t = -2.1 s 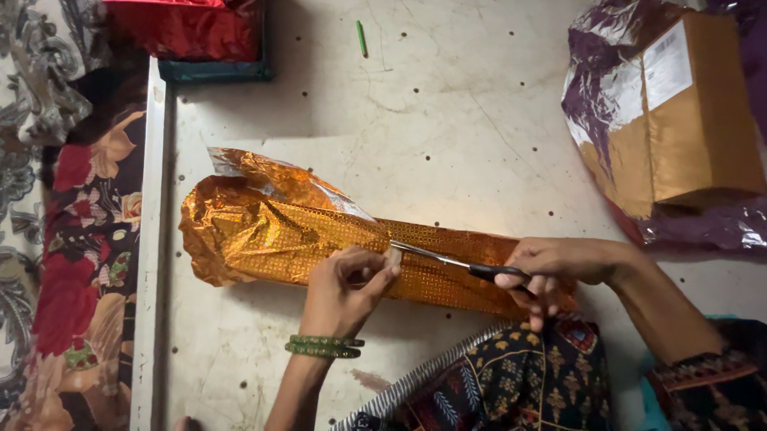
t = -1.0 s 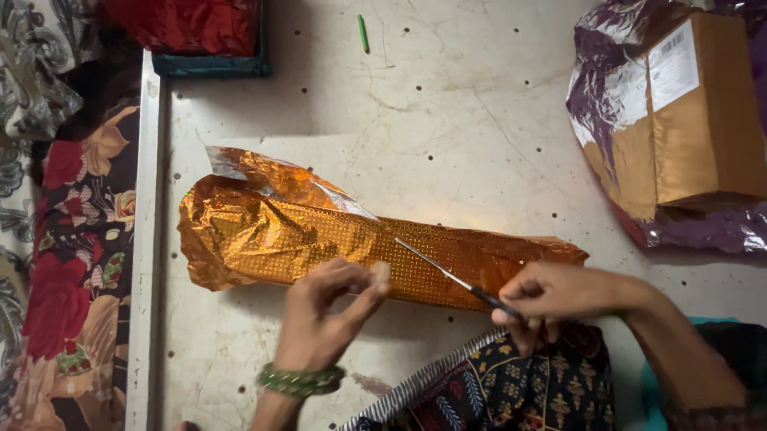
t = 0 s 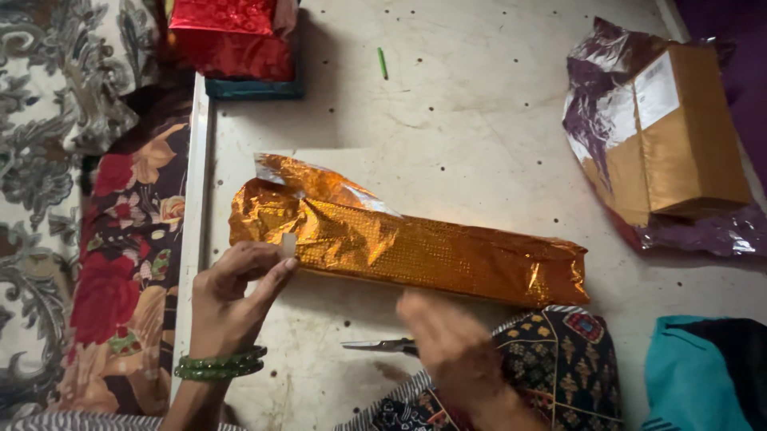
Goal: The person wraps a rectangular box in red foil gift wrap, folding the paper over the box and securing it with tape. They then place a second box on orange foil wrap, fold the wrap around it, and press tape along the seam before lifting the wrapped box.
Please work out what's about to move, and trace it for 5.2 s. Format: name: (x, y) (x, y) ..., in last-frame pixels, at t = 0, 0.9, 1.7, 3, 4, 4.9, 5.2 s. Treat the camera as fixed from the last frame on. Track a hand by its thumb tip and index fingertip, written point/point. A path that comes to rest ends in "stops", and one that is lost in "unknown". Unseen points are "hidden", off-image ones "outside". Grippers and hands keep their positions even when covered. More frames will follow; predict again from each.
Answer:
small roll of clear tape: (288, 247) (372, 275) (395, 300) (403, 312) (400, 312) (405, 315) (404, 320)
left hand: (289, 265)/(286, 260) (367, 298)/(365, 287) (386, 320)/(384, 312) (384, 317)/(387, 317) (380, 317)/(384, 315) (383, 322)/(385, 316) (393, 326)/(391, 323)
right hand: (413, 320)/(414, 296) (383, 302)/(398, 264) (400, 311)/(409, 275) (404, 313)/(416, 287) (403, 315)/(412, 292) (408, 312)/(419, 288) (403, 311)/(412, 290)

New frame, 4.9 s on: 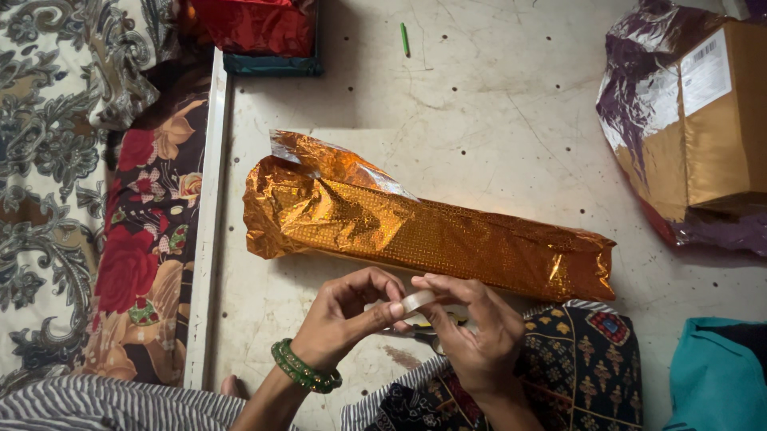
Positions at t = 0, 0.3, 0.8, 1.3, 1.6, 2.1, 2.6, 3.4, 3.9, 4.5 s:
small roll of clear tape: (417, 302) (416, 307) (415, 304) (409, 305) (407, 305) (425, 283) (411, 274) (400, 274) (394, 276) (395, 277)
left hand: (395, 308)/(397, 302) (405, 312)/(403, 309) (407, 304)/(414, 313) (401, 300)/(413, 316) (401, 298)/(409, 317) (416, 304)/(425, 297) (411, 296)/(416, 285) (408, 298)/(409, 285) (402, 296)/(400, 285) (398, 299)/(397, 287)
right hand: (420, 299)/(433, 275) (415, 298)/(426, 277) (418, 294)/(416, 275) (419, 296)/(412, 277) (415, 295)/(410, 276) (430, 277)/(436, 254) (421, 282)/(427, 267) (417, 284)/(420, 266) (412, 287)/(418, 276) (412, 288)/(417, 273)

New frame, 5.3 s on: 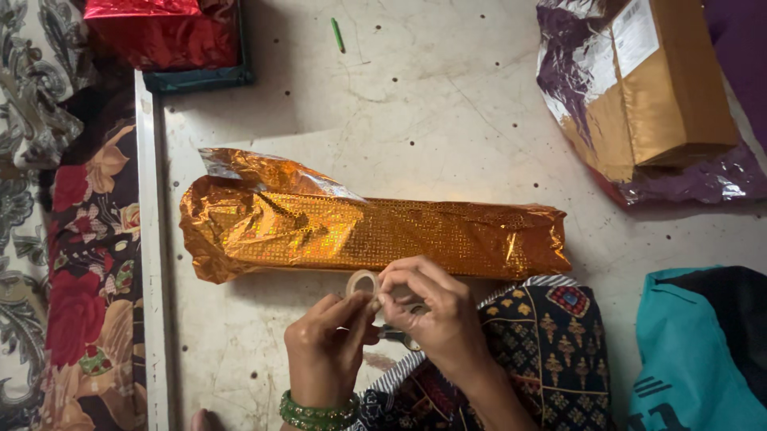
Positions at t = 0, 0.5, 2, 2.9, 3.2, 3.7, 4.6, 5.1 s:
small roll of clear tape: (363, 287) (367, 285) (369, 287) (370, 287) (376, 283) (390, 294) stops
left hand: (371, 307)/(370, 293) (378, 307)/(373, 295) (377, 306)/(376, 295) (379, 304)/(374, 293) (372, 301)/(376, 291) (378, 305)/(392, 306) stops
right hand: (381, 298)/(384, 288) (390, 293)/(386, 279) (388, 292)/(391, 286) (386, 293)/(396, 287) (395, 288)/(401, 272) (398, 288)/(393, 267) stops

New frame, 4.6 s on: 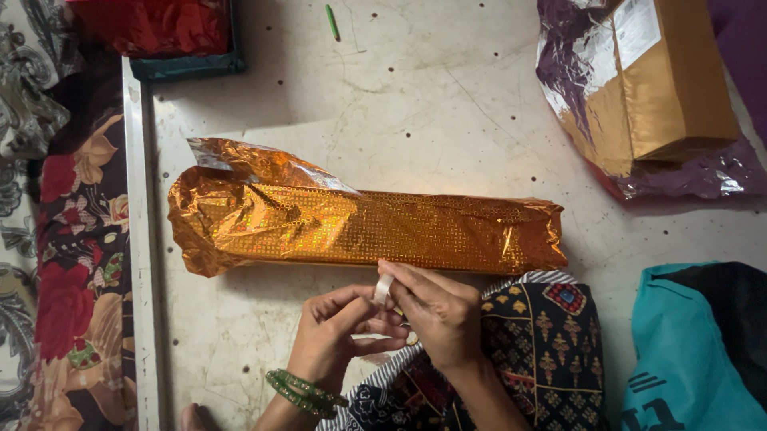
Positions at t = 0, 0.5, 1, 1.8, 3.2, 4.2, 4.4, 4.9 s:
small roll of clear tape: (383, 289) (382, 289) (387, 277) (365, 275) (363, 275) (369, 276) (361, 279) (355, 277)
left hand: (369, 296)/(387, 303) (374, 293)/(386, 304) (380, 297)/(392, 291) (374, 296)/(376, 280) (375, 293)/(374, 284) (376, 292)/(366, 284) (375, 288)/(363, 282) (372, 280)/(359, 259)
right hand: (392, 283)/(387, 257) (390, 284)/(386, 257) (400, 272)/(389, 246) (383, 284)/(390, 271) (386, 282)/(386, 266) (386, 288)/(398, 282) (386, 290)/(397, 282) (384, 283)/(392, 277)

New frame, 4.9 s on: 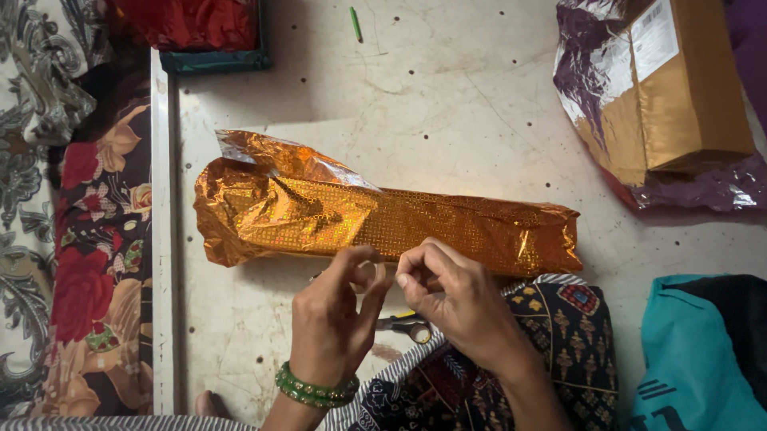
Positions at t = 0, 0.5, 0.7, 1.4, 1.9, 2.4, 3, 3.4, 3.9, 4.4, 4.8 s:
small roll of clear tape: (369, 274) (307, 279) (278, 281) (297, 262) (296, 260) (284, 238) (280, 212) (290, 207) (294, 202) stops
left hand: (386, 277)/(373, 256) (327, 273)/(323, 262) (297, 273)/(296, 272) (317, 267)/(317, 266) (313, 257)/(313, 247) (284, 221)/(282, 214) (275, 181)/(271, 182) (285, 182)/(276, 184) (292, 191)/(281, 195) (291, 178)/(272, 190) (277, 169)/(264, 176)
right hand: (398, 281)/(405, 276) (371, 231)/(372, 215) (332, 166)/(347, 138) (295, 170)/(298, 163) (320, 182)/(318, 175) (328, 204)/(313, 182) (328, 213)/(307, 193) (326, 212)/(308, 203) (324, 208)/(310, 204) (342, 206)/(320, 145) (334, 207)/(311, 145)

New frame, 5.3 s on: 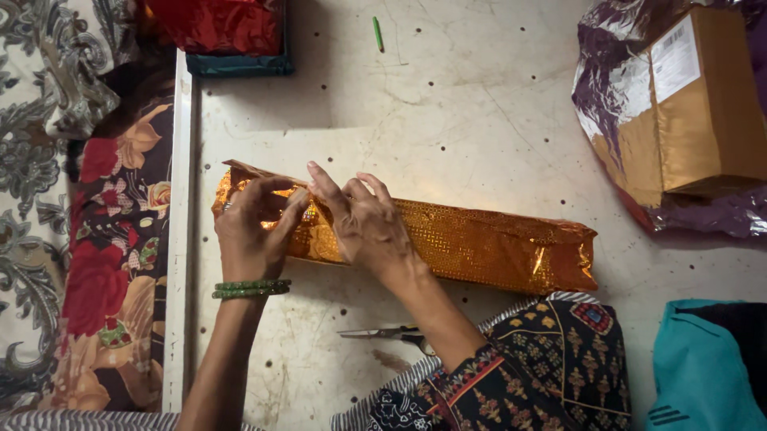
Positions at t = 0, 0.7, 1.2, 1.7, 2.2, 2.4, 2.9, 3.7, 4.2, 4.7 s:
black-handled scissors: (393, 333) (393, 333) (398, 332) (397, 320) (369, 265) (361, 252) (371, 242) (359, 240) (348, 230) (358, 241)
small roll of clear tape: (295, 201) (293, 206) (295, 205) (287, 211) (291, 213) (290, 215) (289, 218) (287, 218) (289, 217) (264, 218)
left hand: (304, 198)/(285, 184) (297, 200)/(290, 197) (299, 200)/(291, 194) (290, 207)/(286, 205) (293, 210)/(285, 224) (293, 214)/(284, 230) (291, 218)/(285, 233) (290, 220)/(285, 233) (291, 219)/(287, 230) (266, 223)/(261, 222)
right hand: (342, 213)/(315, 162) (346, 213)/(306, 168) (436, 331)/(431, 315) (428, 345)/(439, 333) (406, 291)/(404, 307) (397, 278)/(396, 293) (400, 256)/(415, 290) (384, 244)/(406, 285) (371, 234)/(397, 267) (378, 282)/(407, 301)

